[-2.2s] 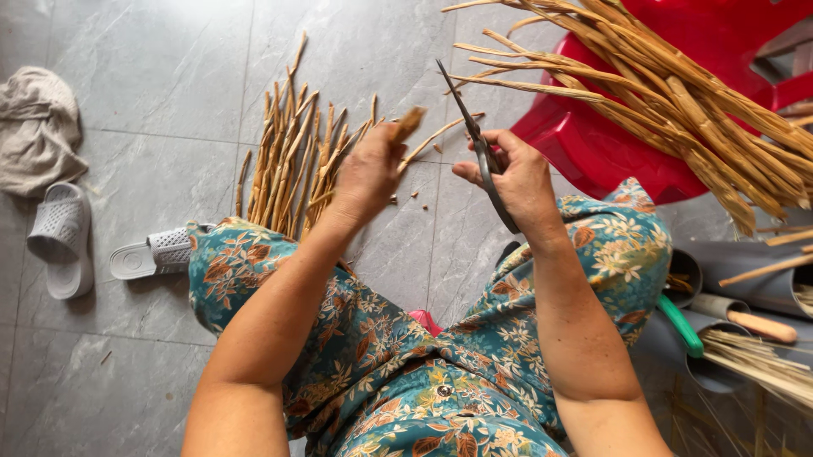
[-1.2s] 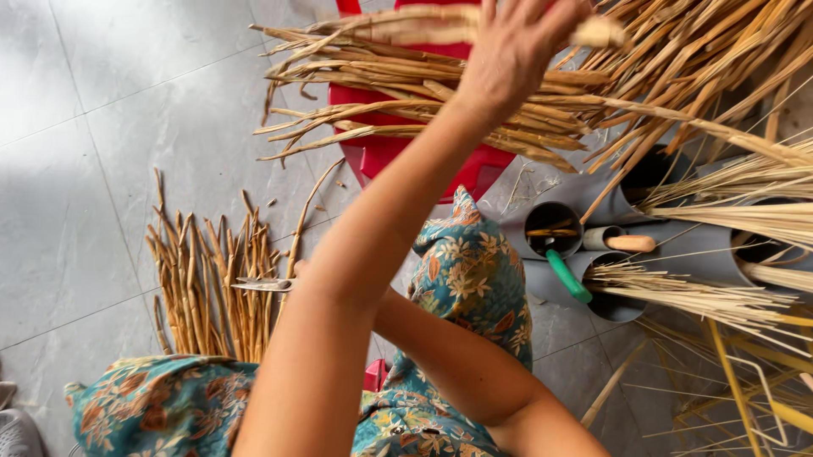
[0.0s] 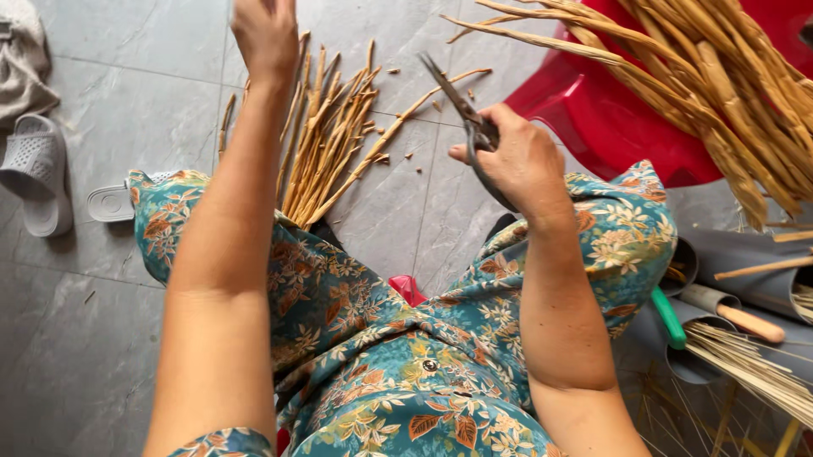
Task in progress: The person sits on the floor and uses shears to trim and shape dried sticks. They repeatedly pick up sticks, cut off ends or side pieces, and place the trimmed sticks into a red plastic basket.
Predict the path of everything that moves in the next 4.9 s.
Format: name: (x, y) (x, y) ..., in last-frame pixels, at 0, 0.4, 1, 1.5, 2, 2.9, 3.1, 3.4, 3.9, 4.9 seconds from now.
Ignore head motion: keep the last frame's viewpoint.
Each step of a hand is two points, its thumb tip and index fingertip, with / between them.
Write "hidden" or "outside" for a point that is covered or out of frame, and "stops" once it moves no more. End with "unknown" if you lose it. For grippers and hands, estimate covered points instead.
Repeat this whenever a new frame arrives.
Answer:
dark metal scissors: (470, 123) (464, 115) (460, 126) (466, 104) (445, 94) (419, 105) (404, 117) (428, 121) (456, 105) (451, 117)
small bunch of dried stalks: hidden (361, 179) (364, 172) (334, 85) (322, 71) (384, 105) (363, 100) (341, 95) (340, 92) (344, 99)
right hand: (450, 152)/(478, 124) (446, 145)/(473, 117) (442, 153)/(469, 124) (446, 131)/(473, 100) (422, 119)/(438, 93) (396, 140)/(401, 104) (389, 156)/(393, 121) (405, 149)/(413, 108) (433, 137)/(442, 112) (432, 144)/(443, 117)

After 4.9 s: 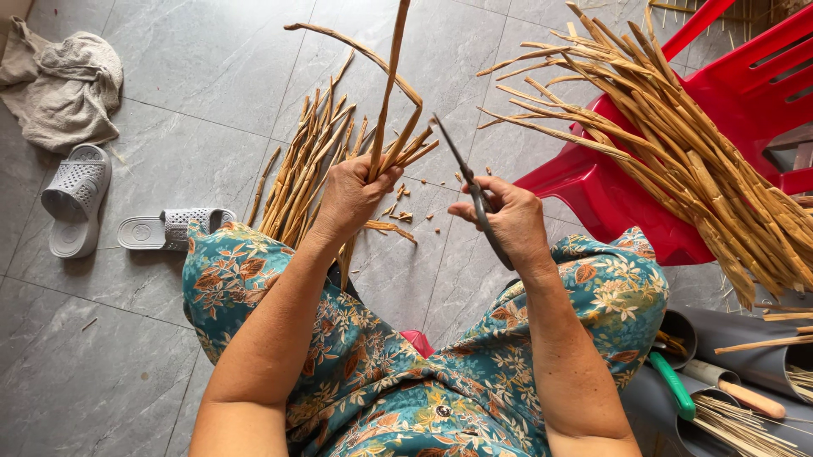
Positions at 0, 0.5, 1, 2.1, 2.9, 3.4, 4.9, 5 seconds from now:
dark metal scissors: (473, 188) (488, 168) (518, 162) (477, 168) (503, 160) (468, 200) (532, 169) (538, 165)
small bunch of dried stalks: (379, 163) (417, 194) (433, 200) (424, 185) (428, 188) (380, 163) (391, 176) (389, 170)
left hand: (400, 170)/(398, 170) (438, 199)/(441, 195) (444, 212)/(446, 207) (440, 157)/(442, 158) (439, 183)/(445, 187) (396, 150)/(398, 155) (408, 179)/(397, 185) (405, 168)/(398, 175)
right hand: (454, 209)/(464, 187) (458, 185)/(470, 162) (491, 166)/(498, 149) (440, 188)/(456, 163) (467, 175)/(481, 151) (445, 219)/(457, 197) (499, 182)/(517, 167) (501, 176)/(520, 162)

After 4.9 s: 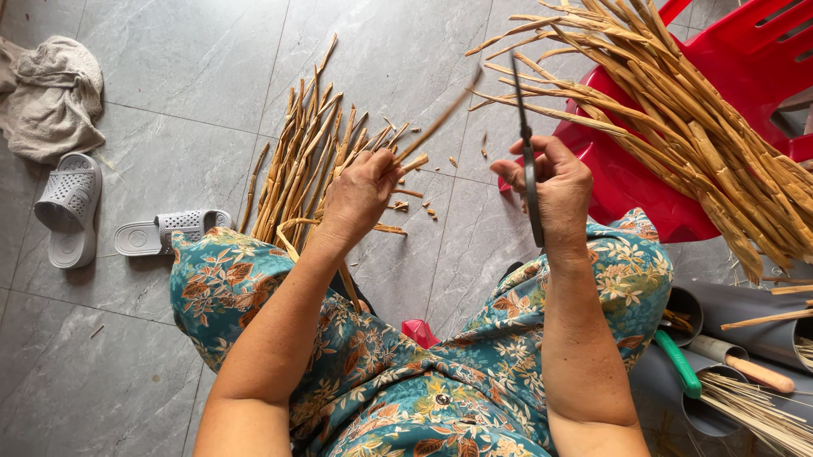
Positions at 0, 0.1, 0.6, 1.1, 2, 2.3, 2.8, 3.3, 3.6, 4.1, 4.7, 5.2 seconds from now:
dark metal scissors: (527, 150) (534, 145) (440, 172) (528, 142) (519, 174) (523, 162) (489, 153) (445, 178) (406, 197) (425, 174) (486, 139) (529, 127)
small bunch of dried stalks: (384, 165) (382, 159) (410, 139) (514, 130) (307, 120) (364, 124) (453, 154) (422, 179) (378, 167) (351, 161) (429, 183) (446, 194)
left hand: (401, 167)/(391, 173) (397, 155)/(391, 164) (423, 118)/(433, 105) (454, 183)/(462, 212) (317, 93)/(317, 84) (371, 133)/(367, 134) (446, 192)/(436, 173) (409, 153)/(422, 143) (377, 116)/(384, 107) (347, 110)/(361, 104) (443, 181)/(460, 167) (448, 210)/(464, 174)
right hand: (494, 165)/(513, 148) (496, 158)/(515, 143) (408, 198)/(426, 160) (486, 142)/(508, 114) (482, 176)/(501, 158) (487, 169)/(510, 149) (441, 170)/(470, 147) (414, 200)/(423, 168) (394, 229)/(398, 190) (411, 205)/(422, 164) (452, 171)/(474, 128) (486, 155)/(504, 118)

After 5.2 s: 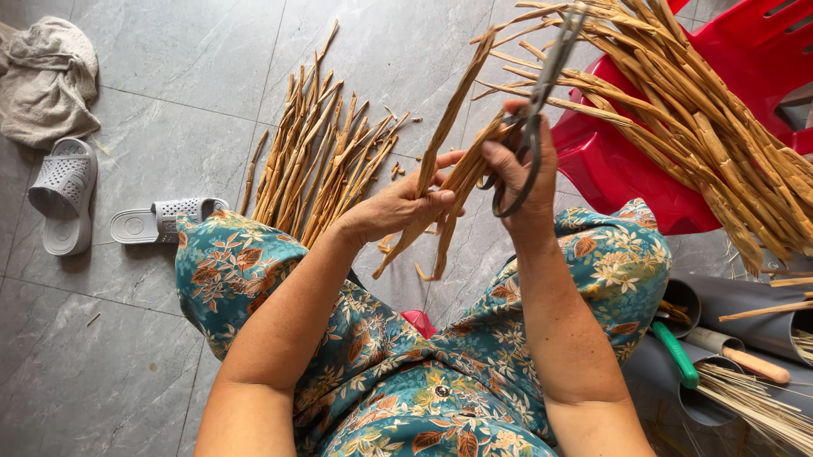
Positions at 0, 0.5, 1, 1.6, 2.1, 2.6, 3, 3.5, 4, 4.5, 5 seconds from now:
dark metal scissors: (532, 117) (566, 116) (511, 122) (519, 117) (513, 121) (523, 120) (496, 126) (497, 123) (494, 127) (506, 130) (515, 130)
small bunch of dried stalks: (447, 184) (460, 191) (453, 192) (437, 185) (431, 184) (422, 177) (431, 184) (431, 186) (433, 185) stops
left hand: (449, 200)/(465, 164) (456, 229)/(475, 223) (443, 181)/(470, 162) (446, 175)/(462, 183) (439, 169)/(448, 155) (443, 167)/(439, 152) (458, 183)/(441, 169) (445, 166)/(461, 163) (455, 175)/(467, 169) (462, 182)/(461, 159) (432, 159)/(452, 157)
right hand: (488, 145)/(507, 108) (506, 162)/(532, 94) (461, 169)/(482, 117) (474, 152)/(510, 102) (473, 154)/(493, 110) (484, 141)/(506, 109) (461, 154)/(482, 123) (464, 155)/(483, 123) (461, 155)/(480, 126) (469, 155)/(491, 124) (480, 152)/(497, 121)

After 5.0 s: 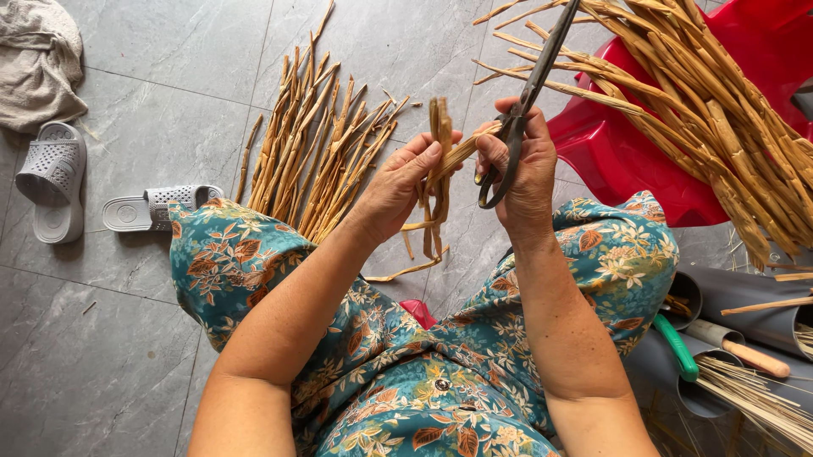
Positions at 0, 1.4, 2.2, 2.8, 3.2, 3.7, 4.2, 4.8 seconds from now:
dark metal scissors: (518, 117) (450, 162) (471, 138) (485, 128) (501, 122) (448, 139) (502, 126) (454, 158)
small bunch of dried stalks: (438, 175) (409, 166) (418, 167) (432, 181) (434, 183) (431, 180) (433, 179) (411, 168)
left hand: (433, 147)/(453, 144) (419, 130)/(424, 126) (431, 137)/(437, 131) (447, 161)/(453, 143) (442, 153)/(457, 128) (424, 124)/(453, 123) (445, 153)/(459, 152) (422, 130)/(425, 127)
right hand: (482, 139)/(500, 107) (423, 187)/(438, 153) (439, 167)/(454, 138) (452, 155)/(472, 123) (463, 149)/(485, 118) (429, 163)/(447, 133) (473, 141)/(487, 112) (427, 182)/(452, 146)

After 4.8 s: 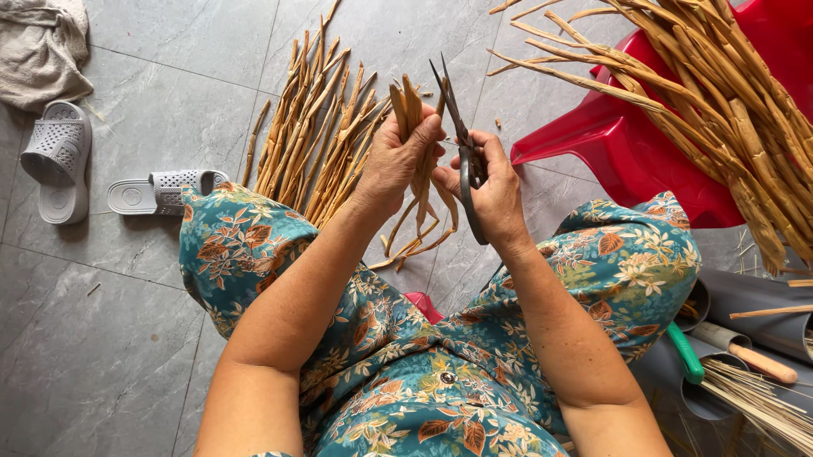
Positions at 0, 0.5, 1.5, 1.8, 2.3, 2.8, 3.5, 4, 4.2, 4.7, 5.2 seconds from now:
dark metal scissors: (464, 150) (466, 147) (449, 158) (457, 156) (455, 156) (455, 155) (458, 154) (460, 157) (465, 151) (465, 149) (475, 145)
left hand: (432, 121)/(435, 117) (435, 123)/(440, 119) (419, 116)/(427, 110) (426, 118)/(439, 123) (425, 117)/(435, 124) (427, 117)/(438, 127) (427, 117)/(439, 106) (435, 129)/(451, 105) (424, 110)/(450, 114) (430, 122)/(438, 118) (434, 123)/(432, 109)
right hand: (435, 174)/(462, 138) (438, 167)/(455, 147) (419, 187)/(449, 156) (422, 182)/(454, 145) (420, 187)/(454, 145) (425, 182)/(450, 149) (427, 186)/(453, 141) (430, 182)/(454, 141) (434, 176)/(451, 137) (436, 173)/(452, 140) (442, 172)/(464, 135)

